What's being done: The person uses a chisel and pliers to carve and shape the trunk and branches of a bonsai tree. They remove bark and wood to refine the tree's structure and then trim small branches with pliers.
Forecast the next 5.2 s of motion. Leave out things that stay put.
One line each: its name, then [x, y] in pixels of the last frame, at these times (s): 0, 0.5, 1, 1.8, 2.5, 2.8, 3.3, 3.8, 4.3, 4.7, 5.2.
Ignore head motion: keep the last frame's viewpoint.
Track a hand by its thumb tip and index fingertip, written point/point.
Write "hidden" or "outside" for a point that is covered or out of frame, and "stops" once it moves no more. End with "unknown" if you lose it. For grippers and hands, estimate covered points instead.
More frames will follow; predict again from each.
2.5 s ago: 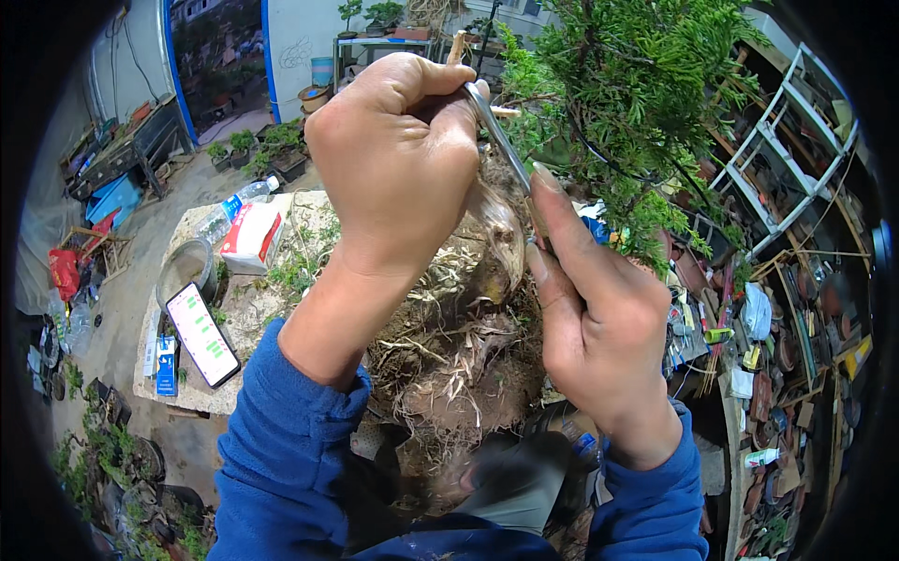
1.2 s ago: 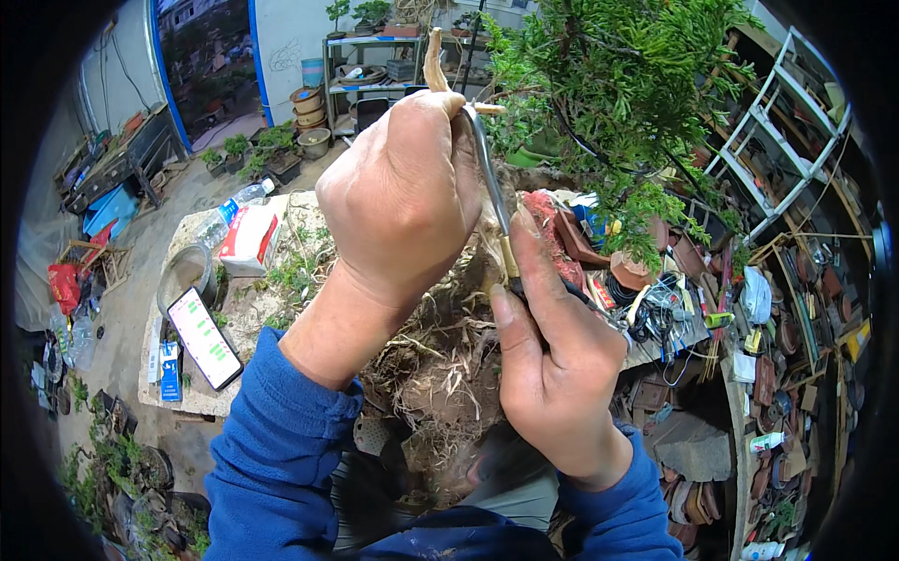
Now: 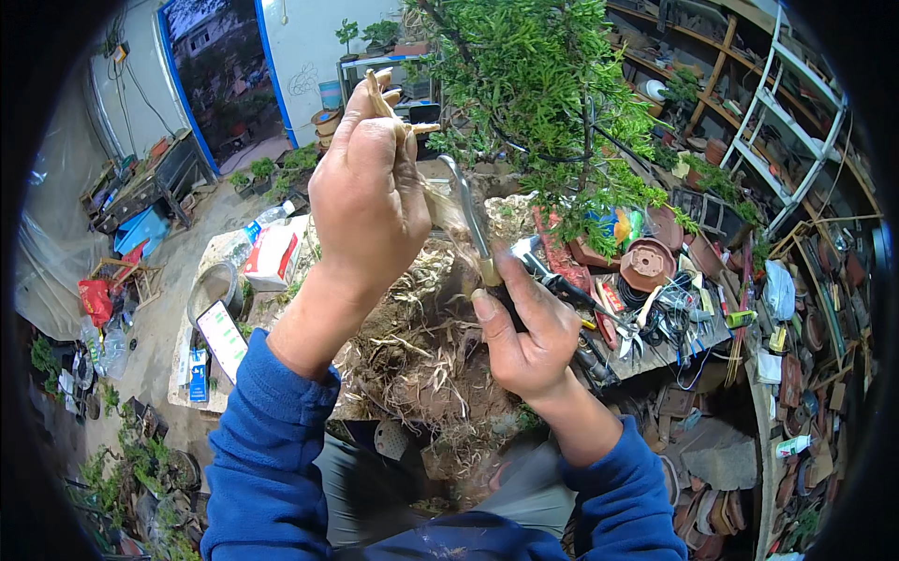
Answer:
hooked carving chisel with black handle: [486, 266] [479, 263] [323, 244] [358, 231] [408, 319] [497, 232] [466, 187] [465, 186] [474, 181] [492, 161] [494, 163]
left hand: [406, 145]/[397, 135] [406, 149]/[387, 143] [295, 182]/[337, 196] [376, 154]/[386, 169] [441, 276]/[453, 256] [308, 129]/[333, 113] [416, 66]/[401, 116] [426, 56]/[380, 136] [428, 61]/[393, 127] [431, 69]/[413, 127] [410, 101]/[412, 69]
right hand: [479, 294]/[498, 238] [467, 295]/[485, 233] [429, 172]/[446, 174] [426, 179]/[430, 181] [443, 353]/[438, 274] [486, 258]/[499, 194] [461, 206]/[456, 149] [461, 216]/[451, 151] [485, 210]/[464, 155] [527, 203]/[483, 152] [534, 210]/[482, 145]

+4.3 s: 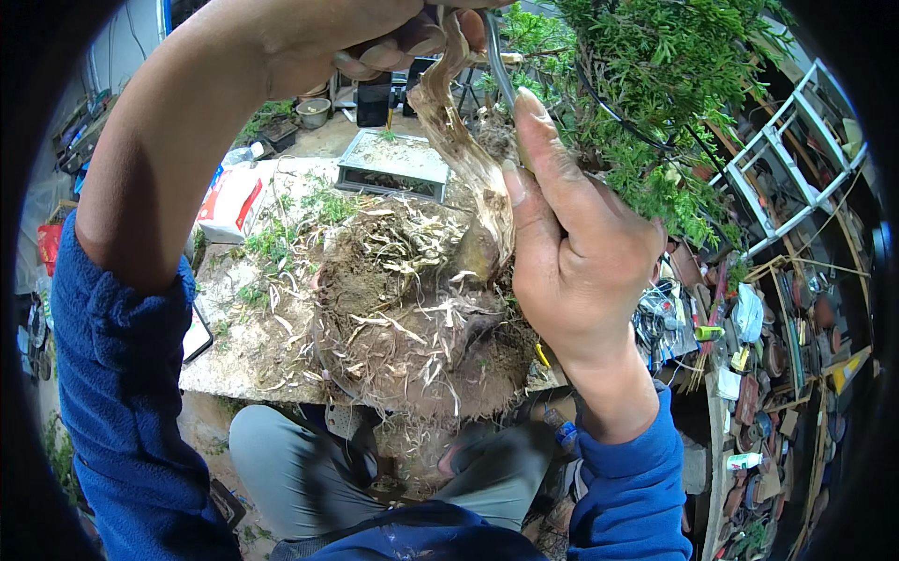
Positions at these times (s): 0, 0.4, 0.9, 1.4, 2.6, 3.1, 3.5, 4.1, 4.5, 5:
hooked carving chisel with black handle: [525, 143] [559, 125] [563, 128] [569, 179] [555, 256] [518, 152] [521, 146] [547, 143] [576, 145] [542, 180]
left hand: outside/[452, 48] outside/[463, 61] [466, 30]/outside [443, 65]/[425, 30] [458, 180]/[423, 178] outside/[477, 30] outside/[491, 46] outside/[480, 43] outside/[473, 41] [470, 51]/[468, 8]
right hand: [525, 181]/[525, 109] [584, 185]/[555, 112] [593, 194]/[560, 103] [581, 238]/[578, 158] [544, 277]/[561, 220] [508, 176]/[521, 113] [515, 175]/[524, 113] [568, 198]/[545, 115] [604, 191]/[576, 107] [556, 230]/[548, 128]

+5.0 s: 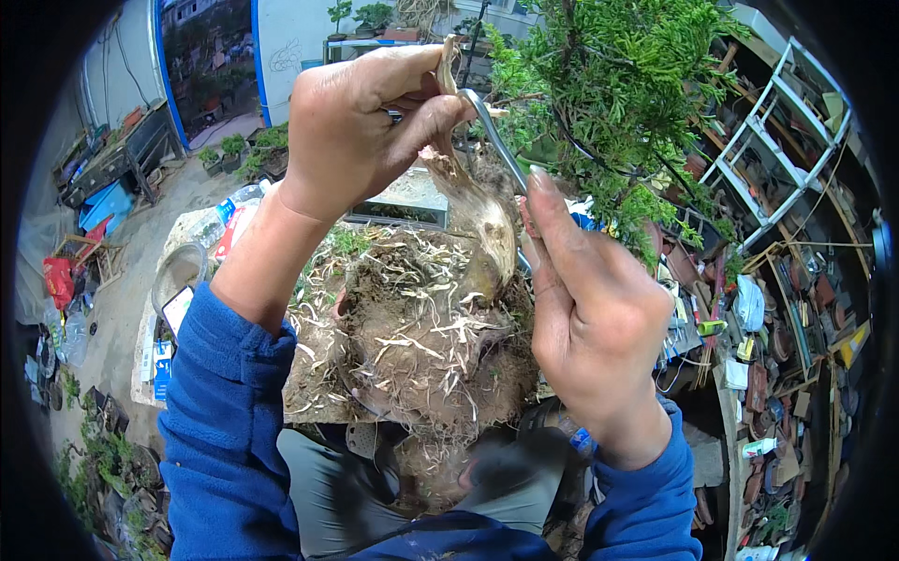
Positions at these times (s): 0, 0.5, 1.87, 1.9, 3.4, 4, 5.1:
hooked carving chisel with black handle: [531, 210] [520, 257] [379, 243] [384, 240] [382, 231] [380, 232] [376, 224]
left hand: [462, 100]/[456, 61] [463, 141]/[443, 67] [400, 124]/[406, 158] [429, 134]/[421, 155] [429, 129]/[419, 163] [429, 127]/[416, 164] [414, 121]/[403, 157]
right hand: [546, 251]/[531, 169] [516, 291]/[528, 221] [470, 148]/[475, 111] [466, 142]/[466, 108] [452, 124]/[466, 150] [457, 138]/[464, 145] [463, 157]/[472, 142]

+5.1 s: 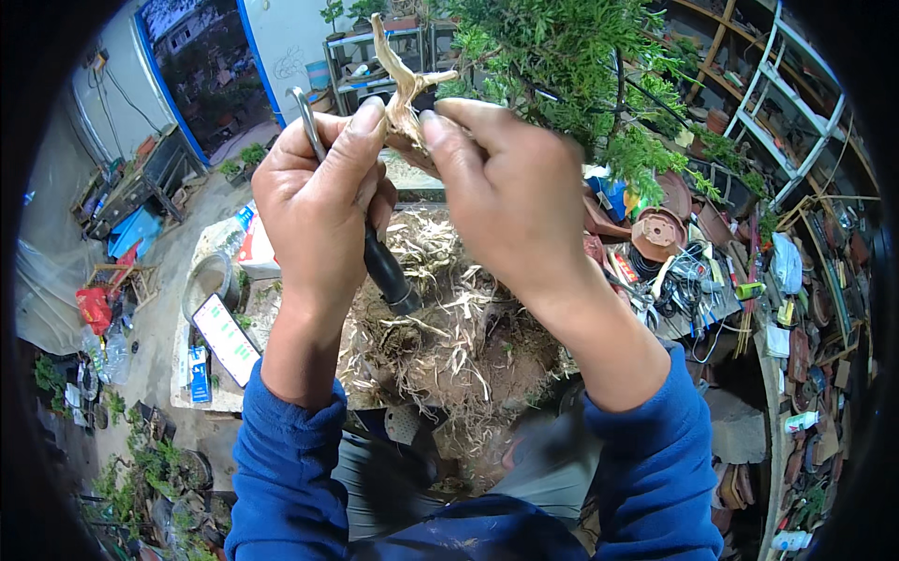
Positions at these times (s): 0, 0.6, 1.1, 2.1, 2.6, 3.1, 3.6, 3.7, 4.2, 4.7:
hooked carving chisel with black handle: [351, 210] [351, 209] [345, 234] [361, 234] [341, 254] [497, 253] [495, 171] [496, 167] [507, 159] [497, 211]
left hand: [370, 105]/[368, 142] [374, 106]/[373, 144] [338, 139]/[366, 144] [383, 137]/[392, 140] [302, 155]/[353, 162] [331, 182]/[351, 167] [427, 93]/[420, 54] [429, 91]/[427, 64] [430, 88]/[427, 71] [433, 99]/[424, 61]
right hand: [433, 131]/[446, 115] [435, 133]/[427, 121] [465, 173]/[480, 142] [425, 120]/[436, 121] [479, 253]/[489, 236] [497, 286]/[499, 209] [503, 200]/[488, 145] [509, 193]/[491, 138] [532, 195]/[491, 136] [511, 236]/[494, 170]

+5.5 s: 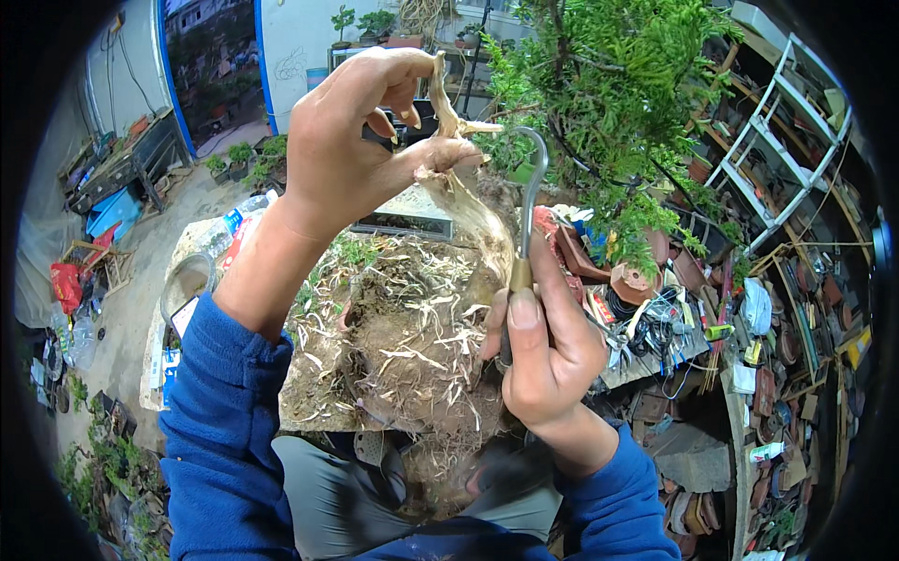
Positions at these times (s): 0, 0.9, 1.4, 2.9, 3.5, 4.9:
hooked carving chisel with black handle: [521, 273] [397, 131] [367, 117] [360, 170] [368, 177] [359, 176]
yellow-handled pliers: hidden [544, 336] [555, 303] [488, 233] [534, 285] [500, 232]
left hand: [458, 154]/[436, 76] [460, 128]/[441, 115] [435, 119]/[412, 124] [406, 101]/[395, 87] [414, 108]/[417, 98] [399, 123]/[423, 108]
right hand: [517, 302]/[533, 228] [545, 347]/[554, 321] [568, 283]/[571, 280] [459, 272]/[463, 190] [550, 307]/[518, 234] [519, 218]/[473, 219]

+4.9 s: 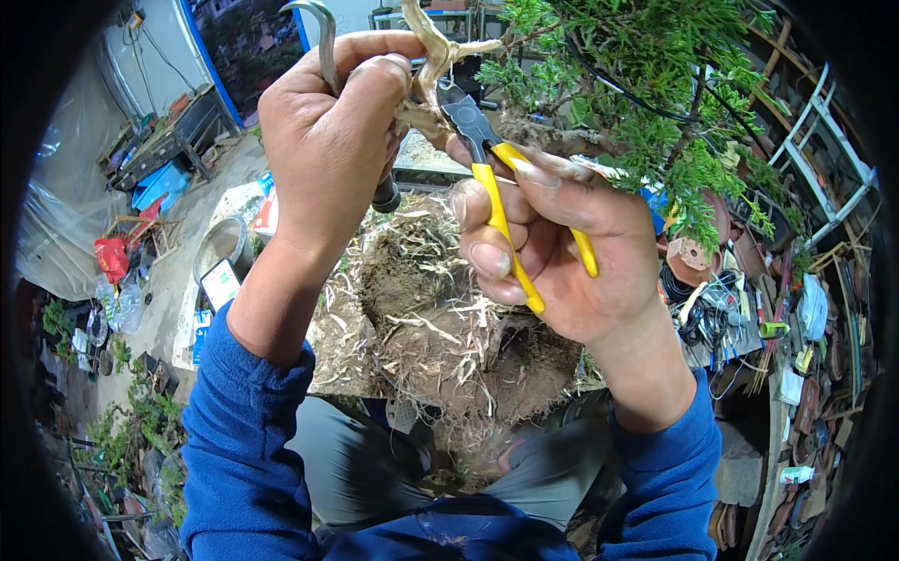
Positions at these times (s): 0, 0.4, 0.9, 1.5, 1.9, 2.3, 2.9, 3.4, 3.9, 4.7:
hooked carving chisel with black handle: [351, 123] [350, 124] [361, 129] [362, 128] [360, 129] [355, 125] [339, 145] [503, 384] [519, 207] [529, 201]
yellow-handled pliers: [503, 175] [507, 180] [508, 180] [505, 168] [506, 164] [501, 168] [616, 280] [656, 331] [656, 331] hidden
left hand: [390, 62]/[421, 45] [389, 60]/[420, 46] [383, 65]/[419, 56] [383, 66]/[422, 55] [380, 65]/[421, 55] [380, 64]/[420, 54] [352, 50]/[389, 59] [468, 280]/[557, 300] [444, 108]/[387, 41] [435, 76]/[420, 54]
right hand: [537, 161]/[478, 163] [561, 175]/[497, 174] [559, 149]/[457, 155] [553, 129]/[446, 144] [546, 122]/[446, 141] [549, 138]/[478, 161] [623, 312]/[604, 276] [506, 431]/[522, 344] [512, 266]/[533, 179] [559, 273]/[535, 182]

